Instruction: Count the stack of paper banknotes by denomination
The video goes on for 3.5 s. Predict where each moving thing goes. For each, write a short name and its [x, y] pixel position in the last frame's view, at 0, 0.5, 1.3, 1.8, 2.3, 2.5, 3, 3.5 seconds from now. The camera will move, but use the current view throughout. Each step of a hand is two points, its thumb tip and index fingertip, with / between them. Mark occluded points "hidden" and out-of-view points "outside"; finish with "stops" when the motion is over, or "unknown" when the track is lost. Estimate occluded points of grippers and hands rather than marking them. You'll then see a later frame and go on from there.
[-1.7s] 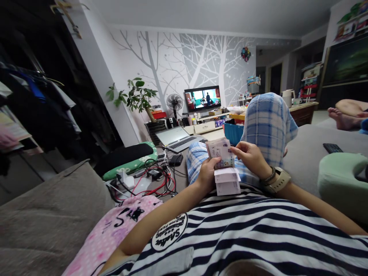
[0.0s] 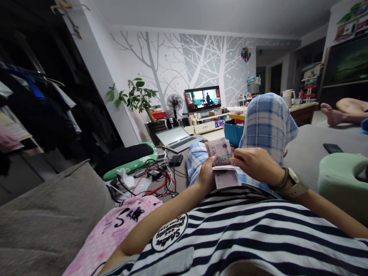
right hand: [231, 160]/[236, 163] [223, 169]/[235, 165] [230, 152]/[236, 160] [230, 156]/[230, 159] [231, 157]/[230, 161] [231, 158]/[231, 163] [232, 158]/[231, 165] [230, 150]/[235, 159]

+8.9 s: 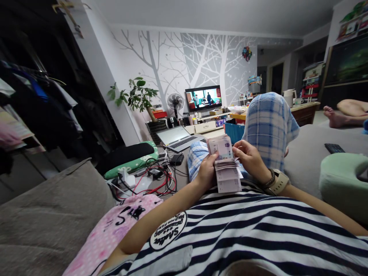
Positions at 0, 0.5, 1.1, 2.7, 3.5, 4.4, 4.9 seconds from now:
left hand: [221, 152]/[223, 150] [222, 153]/[225, 151] [221, 152]/[224, 152] [218, 152]/[222, 150] [216, 151]/[221, 149] [219, 151]/[221, 150] [220, 159]/[223, 161]
right hand: [232, 148]/[234, 151] [232, 150]/[234, 150] [229, 154]/[233, 156] [231, 151]/[231, 155] [232, 153]/[233, 165] [232, 148]/[235, 156] [232, 152]/[231, 155]

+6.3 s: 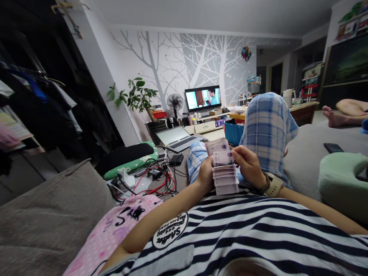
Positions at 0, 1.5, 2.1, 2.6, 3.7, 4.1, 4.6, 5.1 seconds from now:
left hand: [218, 156]/[220, 161] [219, 152]/[222, 156] [218, 154]/[222, 158] [218, 152]/[220, 159] [220, 155]/[224, 154] [220, 154]/[221, 156] [218, 158]/[219, 156] [223, 161]/[222, 160]

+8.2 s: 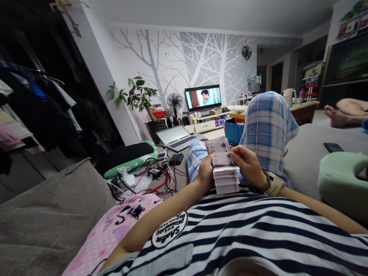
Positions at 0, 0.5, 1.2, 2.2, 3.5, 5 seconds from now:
right hand: [230, 154]/[231, 159] [232, 154]/[233, 161] [233, 154]/[233, 168] [230, 154]/[235, 160] [230, 155]/[231, 160] [231, 154]/[231, 160]

